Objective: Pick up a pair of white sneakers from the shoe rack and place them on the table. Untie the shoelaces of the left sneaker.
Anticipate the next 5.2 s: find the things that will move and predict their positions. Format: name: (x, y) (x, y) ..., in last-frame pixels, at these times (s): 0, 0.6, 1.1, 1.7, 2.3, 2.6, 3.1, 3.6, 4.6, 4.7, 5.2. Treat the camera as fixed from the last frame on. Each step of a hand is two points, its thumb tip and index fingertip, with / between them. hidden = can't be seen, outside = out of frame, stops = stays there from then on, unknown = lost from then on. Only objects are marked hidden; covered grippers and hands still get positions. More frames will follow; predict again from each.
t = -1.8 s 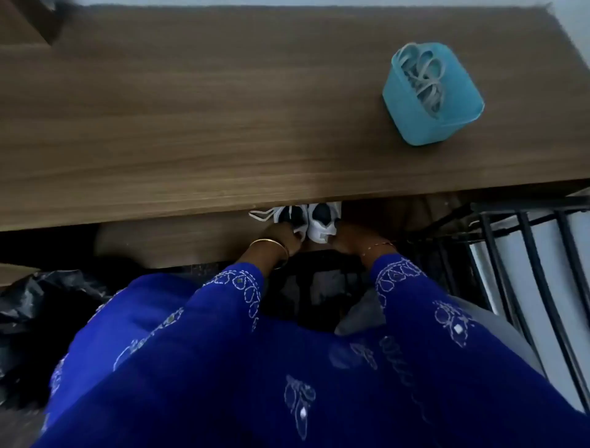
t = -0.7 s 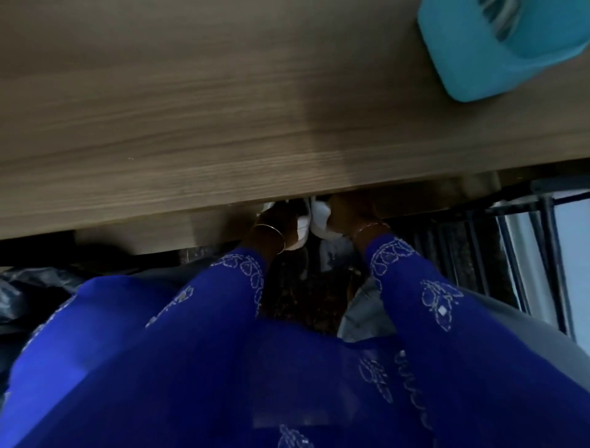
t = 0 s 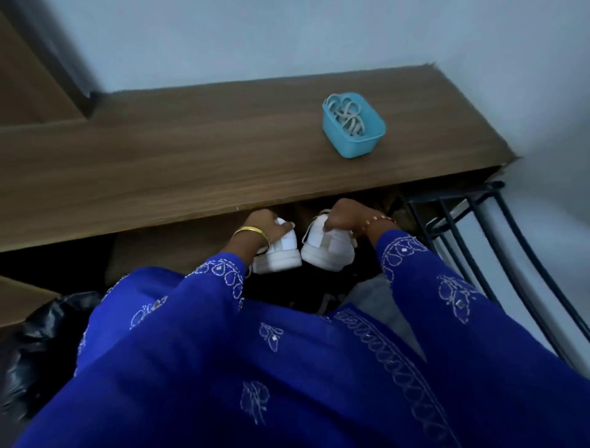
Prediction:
white sneaker: (279, 249) (265, 240) (205, 153) (191, 83) (205, 97) (204, 98) (209, 103) (223, 130) (227, 150) stops
white sneaker: (328, 244) (335, 225) (307, 151) (258, 102) (259, 103) (260, 104) (263, 105) (273, 120) (279, 124) stops
off-white shoelace: (197, 77) (197, 77) (197, 77) (197, 77) (197, 77) (197, 77) (197, 77) (197, 77) (231, 140) (230, 139) (230, 144)
left hand: (294, 223)/(278, 233) (289, 171)/(257, 193) (210, 16)/(161, 48) (207, 49)/(193, 60) (228, 121)/(225, 119) (231, 127)/(220, 129) (234, 130)/(230, 135) (255, 167)/(243, 174) (223, 137)/(222, 143) (221, 139)/(218, 145) (224, 145)/(224, 144)
right hand: (324, 229)/(332, 230) (304, 185)/(329, 182) (255, 65)/(310, 61) (228, 79)/(238, 73) (249, 136)/(261, 129) (256, 158)/(261, 138) (260, 158)/(260, 138) (261, 160)/(280, 153) (232, 128)/(230, 133) (229, 127)/(235, 134) (233, 131)/(228, 131)

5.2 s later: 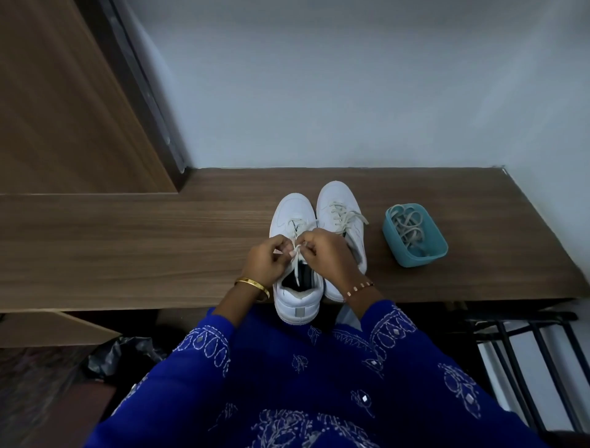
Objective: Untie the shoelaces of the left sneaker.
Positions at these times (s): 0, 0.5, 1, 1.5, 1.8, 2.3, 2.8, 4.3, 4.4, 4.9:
left hand: (292, 252)/(292, 252) (289, 251)/(290, 254) (292, 247)/(290, 249) (291, 243)/(289, 246) (296, 254)/(291, 252) (287, 244)/(285, 253) (273, 216)/(282, 240) (288, 246)/(288, 248) (288, 246)/(287, 250) (287, 250)/(289, 250)
right hand: (303, 244)/(297, 240) (303, 242)/(299, 237) (303, 239)/(302, 236) (307, 241)/(303, 234) (316, 235)/(312, 236) (309, 245)/(302, 241) (313, 228)/(313, 231) (305, 245)/(306, 248) (310, 245)/(311, 249) (304, 246)/(304, 242)

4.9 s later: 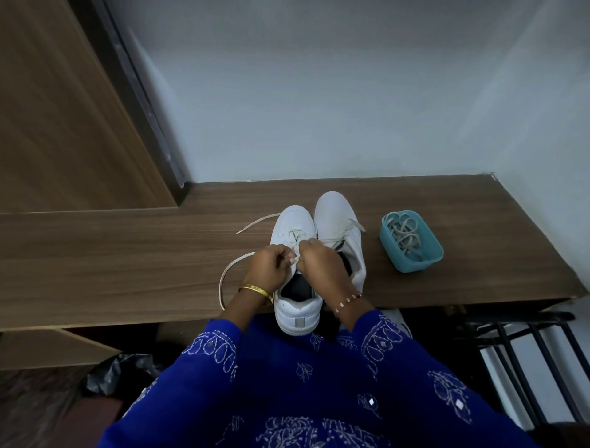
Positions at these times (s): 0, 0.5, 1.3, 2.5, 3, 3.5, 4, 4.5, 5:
white sneaker: (297, 270) (296, 270) (296, 270) (291, 264) (291, 264) (291, 264) (291, 263) (290, 261) (285, 256)
off-white shoelace: (296, 253) (297, 254) (297, 249) (295, 236) (291, 231) (293, 233) (288, 234) stops
left hand: (288, 259)/(290, 258) (287, 259)/(291, 258) (287, 253)/(289, 257) (267, 162)/(271, 177) (273, 169)/(294, 159) (259, 206)/(255, 207) (282, 251)/(280, 245) (275, 254)/(277, 243) (271, 248)/(273, 242)
right hand: (304, 253)/(304, 250) (303, 253)/(302, 247) (322, 245)/(317, 243) (339, 122)/(326, 137) (324, 148)/(313, 164) (302, 187)/(310, 198) (307, 258)/(309, 263) (311, 258)/(311, 264) (303, 252)/(304, 258)

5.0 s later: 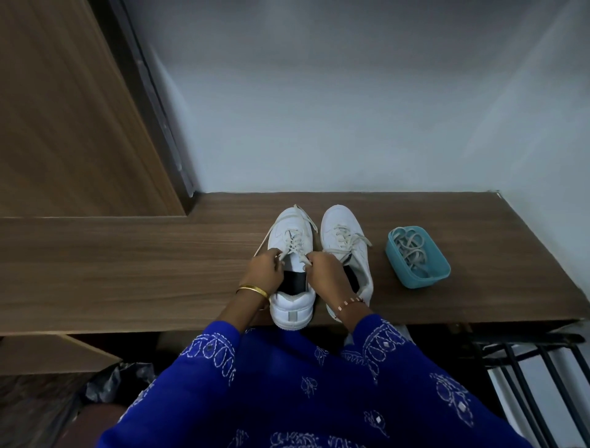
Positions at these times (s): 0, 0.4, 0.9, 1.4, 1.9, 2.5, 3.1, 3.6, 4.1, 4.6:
off-white shoelace: (294, 243) (294, 243) (294, 249) (293, 249) (294, 257) (295, 258) (296, 256) (294, 259) (294, 260) (300, 258)
left hand: (278, 259)/(280, 254) (285, 258)/(284, 250) (286, 249)/(288, 250) (286, 251)/(285, 252) (277, 260)/(282, 262) (277, 267)/(277, 270) (272, 256)/(274, 261) (262, 257)/(261, 259) (288, 261)/(281, 268) (253, 255)/(257, 268)
right hand: (309, 265)/(310, 270) (302, 258)/(311, 256) (307, 249)/(296, 242) (305, 249)/(298, 246) (308, 258)/(308, 261) (317, 258)/(310, 254) (312, 253)/(309, 242) (334, 244)/(325, 243) (307, 253)/(302, 253) (340, 244)/(332, 246)

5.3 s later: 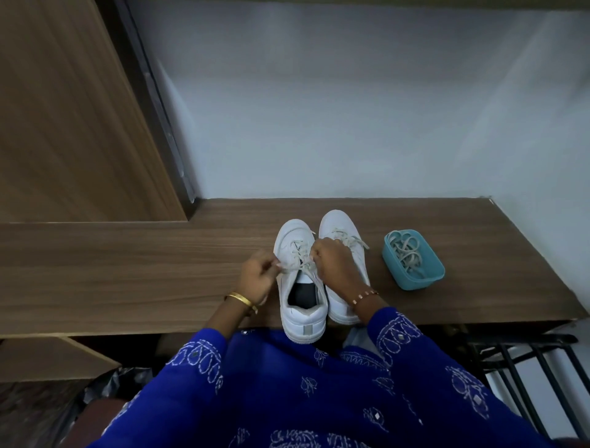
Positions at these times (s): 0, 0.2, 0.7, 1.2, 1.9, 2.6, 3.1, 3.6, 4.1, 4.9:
left hand: (281, 262)/(280, 271) (251, 253)/(260, 262) (296, 268)/(292, 262) (292, 269)/(288, 270) (256, 255)/(261, 261) (268, 252)/(268, 261) (243, 250)/(246, 258) (292, 274)/(289, 269) (288, 271)/(288, 260) (286, 269)/(285, 261)
right hand: (321, 255)/(314, 257) (337, 246)/(328, 245) (308, 282)/(311, 277) (331, 237)/(325, 238) (324, 246)/(321, 251) (308, 256)/(314, 260) (317, 282)/(320, 282) (314, 259)/(309, 256) (330, 228)/(330, 224) (316, 272)/(315, 255)

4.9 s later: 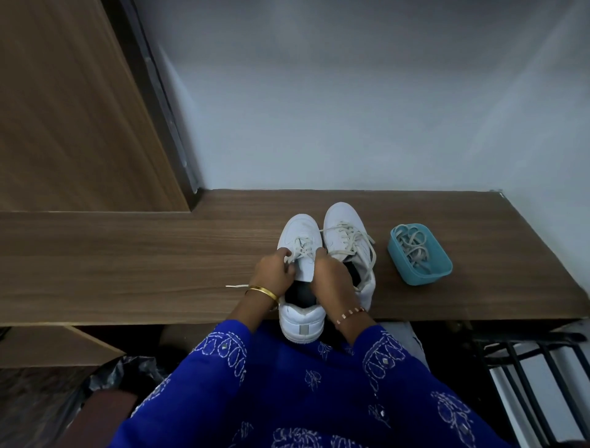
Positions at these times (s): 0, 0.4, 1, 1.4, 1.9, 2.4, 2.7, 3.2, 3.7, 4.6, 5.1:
white sneaker: (301, 277) (300, 285) (301, 289) (301, 290) (300, 290) (300, 290) (300, 290) (299, 290) (301, 290) stops
off-white shoelace: (302, 251) (302, 251) (300, 262) (301, 264) (300, 264) (298, 265) (301, 264) (297, 266) (299, 265) (309, 265) (307, 265)
left hand: (290, 263)/(289, 254) (284, 273)/(287, 262) (293, 266)/(294, 265) (285, 266)/(290, 269) (289, 264)/(290, 269) (271, 268)/(276, 266) (294, 260)/(295, 264) (262, 263)/(271, 269) (284, 265)/(286, 268) (295, 261)/(292, 271) (286, 266)/(293, 271)
right hand: (320, 266)/(319, 248) (323, 273)/(323, 256) (310, 262)/(305, 262) (320, 261)/(313, 260) (319, 258)/(314, 257) (325, 255)/(321, 251) (312, 259)/(303, 251) (343, 249)/(342, 246) (316, 260)/(311, 262) (335, 243)/(325, 230) (339, 248)/(333, 244)

